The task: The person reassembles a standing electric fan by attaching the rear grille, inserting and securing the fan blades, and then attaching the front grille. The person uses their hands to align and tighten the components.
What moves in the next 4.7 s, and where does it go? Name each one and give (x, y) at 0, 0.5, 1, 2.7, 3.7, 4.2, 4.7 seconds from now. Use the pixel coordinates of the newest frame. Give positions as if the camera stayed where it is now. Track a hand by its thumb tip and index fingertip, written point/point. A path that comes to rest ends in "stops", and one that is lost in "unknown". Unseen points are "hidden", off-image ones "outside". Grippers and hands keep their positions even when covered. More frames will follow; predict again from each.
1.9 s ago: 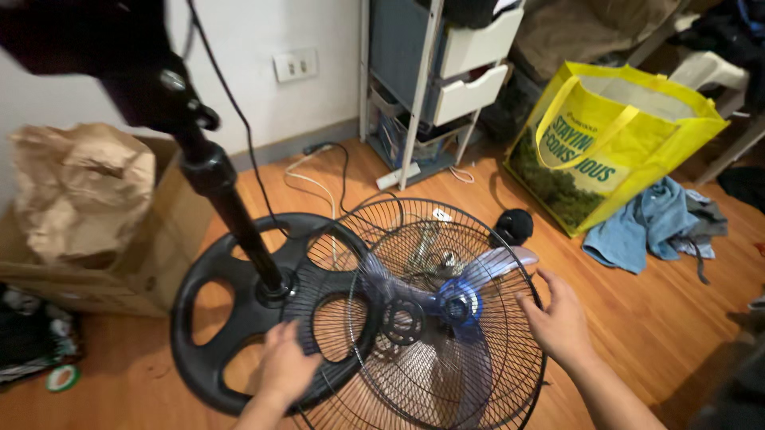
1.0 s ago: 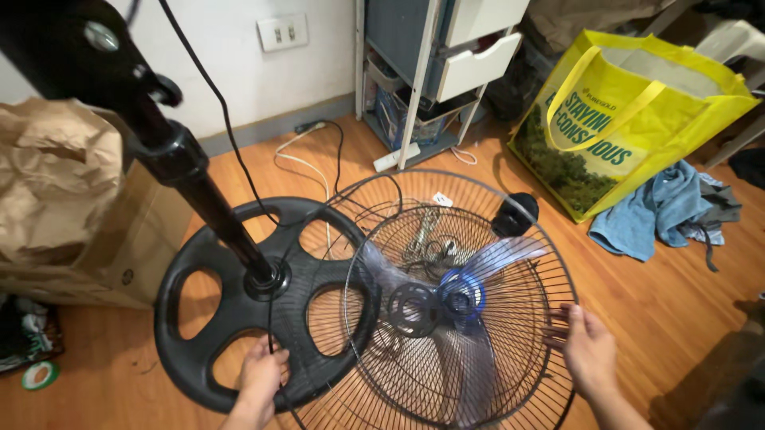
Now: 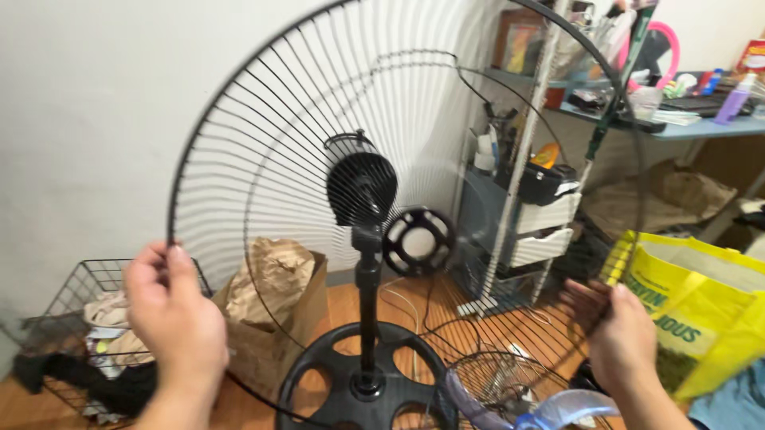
black wire rear fan grille: (417, 240) (369, 197) (364, 183) stops
left hand: (178, 250)/(172, 244) (155, 197)/(154, 196) (163, 175)/(161, 175) (226, 228)/(213, 189) (219, 207)/(179, 167) (349, 218)/(359, 188) (361, 198)/(367, 182)
right hand: (622, 287)/(593, 283) (541, 237)/(519, 237) (526, 227)/(506, 227) (513, 230)/(523, 225) (358, 195)/(363, 184) (363, 201)/(366, 184) (367, 210)/(370, 189)

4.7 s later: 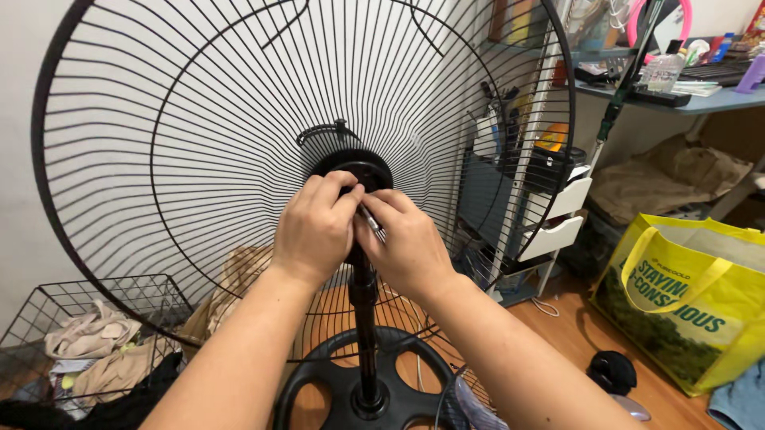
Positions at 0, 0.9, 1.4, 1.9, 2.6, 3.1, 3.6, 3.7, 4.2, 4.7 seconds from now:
black wire rear fan grille: (353, 189) (374, 211) (371, 190) (363, 191) (367, 191) (368, 193) (363, 195) (364, 196) (359, 197) (356, 200)
black plastic lock nut: hidden outside outside (457, 308) (384, 230) (373, 218) (358, 206) (359, 207) (356, 208) (357, 213)
left hand: (351, 208)/(359, 187) (323, 222)/(327, 211) (344, 220)/(352, 204) (365, 217)/(369, 191) (340, 212)/(357, 174) (342, 210)/(356, 159) (264, 164)/(288, 115) (212, 116)/(228, 60) (183, 45)/(135, 34) (160, 22)/(145, 39)
right hand: (361, 224)/(363, 196) (559, 424)/(559, 412) outside/(566, 429) (451, 332)/(472, 298) (377, 251)/(399, 209) (365, 238)/(388, 196) (351, 221)/(368, 179) (351, 223)/(368, 181) (351, 231)/(362, 188) (353, 233)/(356, 191)

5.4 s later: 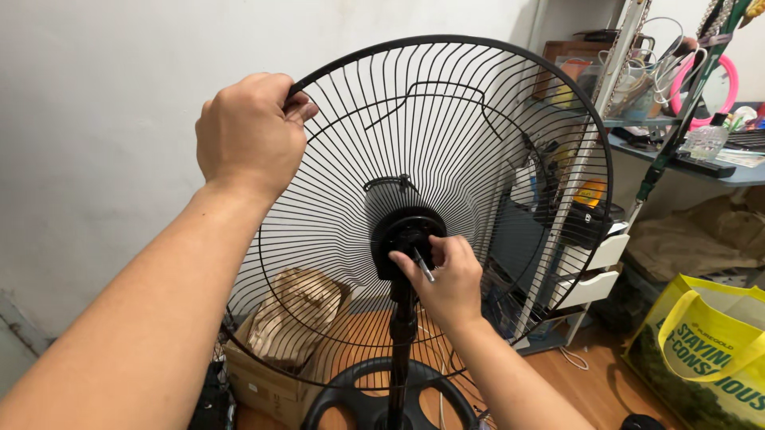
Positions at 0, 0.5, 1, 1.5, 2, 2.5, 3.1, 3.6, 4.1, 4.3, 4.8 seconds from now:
left hand: (300, 105)/(293, 117) (305, 108)/(285, 117) (306, 119)/(283, 91) (358, 185)/(363, 165) (393, 261)/(401, 240) (401, 247)/(406, 233) (400, 267)/(404, 238) (401, 276)/(386, 232) (403, 285)/(383, 236) (404, 299)/(374, 252) (410, 280)/(406, 224)
right hand: (396, 256)/(434, 242) (401, 267)/(428, 259) (396, 270)/(433, 237) (407, 269)/(432, 258) (422, 272)/(432, 228) (413, 276)/(424, 265) (416, 280)/(434, 251) (429, 281)/(438, 234) (430, 291)/(434, 243) (432, 278)/(426, 228) (413, 292)/(428, 257)

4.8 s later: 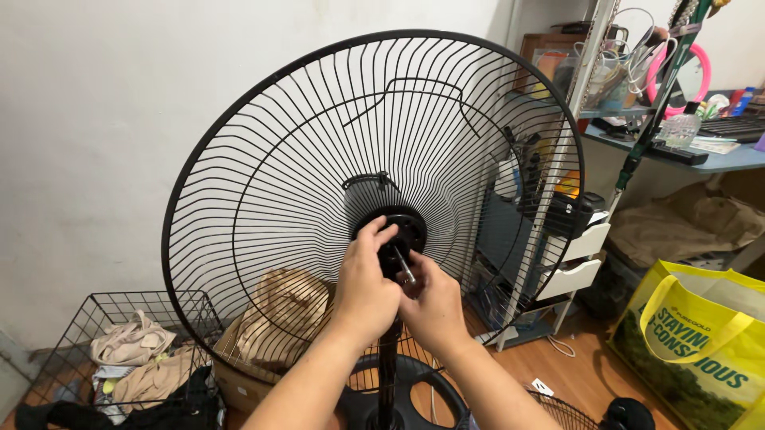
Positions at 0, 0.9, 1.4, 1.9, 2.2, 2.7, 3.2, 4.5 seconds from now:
left hand: (387, 276)/(382, 219) (385, 287)/(365, 233) (401, 277)/(384, 219) (382, 295)/(361, 240) (384, 278)/(365, 226) (375, 287)/(364, 246) (385, 294)/(378, 256) (389, 293)/(372, 252)
right hand: (393, 287)/(407, 252) (412, 257)/(411, 228) (396, 279)/(412, 273) (402, 262)/(404, 223) (387, 262)/(416, 238) (400, 268)/(412, 219) (384, 263)/(399, 226) (396, 266)/(389, 224)

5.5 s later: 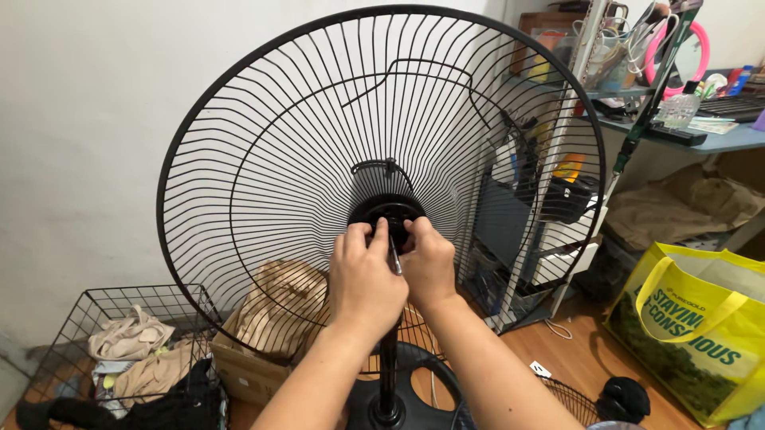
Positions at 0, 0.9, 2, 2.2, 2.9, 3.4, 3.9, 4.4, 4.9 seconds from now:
left hand: (388, 265)/(381, 223) (401, 290)/(366, 237) (385, 277)/(381, 219) (379, 282)/(374, 219) (372, 228)/(379, 259) (372, 221)/(377, 244) (375, 219)/(370, 241) (394, 217)/(374, 230) (371, 220)/(367, 223)
right hand: (388, 239)/(410, 229) (400, 247)/(382, 214) (381, 255)/(404, 224) (383, 257)/(406, 217) (389, 253)/(390, 215) (378, 253)/(388, 216) (373, 246)/(393, 215) (380, 237)/(409, 226) (379, 253)/(410, 218)

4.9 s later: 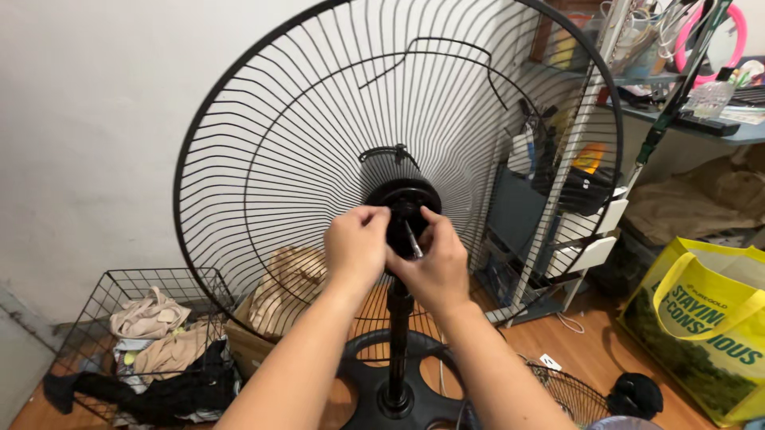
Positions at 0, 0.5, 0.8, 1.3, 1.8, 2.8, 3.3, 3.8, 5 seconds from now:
left hand: (384, 212)/(380, 215) (394, 252)/(398, 247) (378, 227)/(409, 243) (392, 214)/(385, 234) (394, 251)/(385, 207) (409, 235)/(415, 202) (379, 247)/(374, 232) (367, 212)/(384, 233) (408, 230)/(389, 220)
right hand: (392, 246)/(424, 211) (409, 247)/(403, 197) (418, 234)/(391, 200) (409, 243)/(406, 205) (411, 233)/(402, 200) (401, 224)/(422, 215) (419, 246)/(413, 201) (393, 241)/(419, 205) (391, 222)/(417, 212)

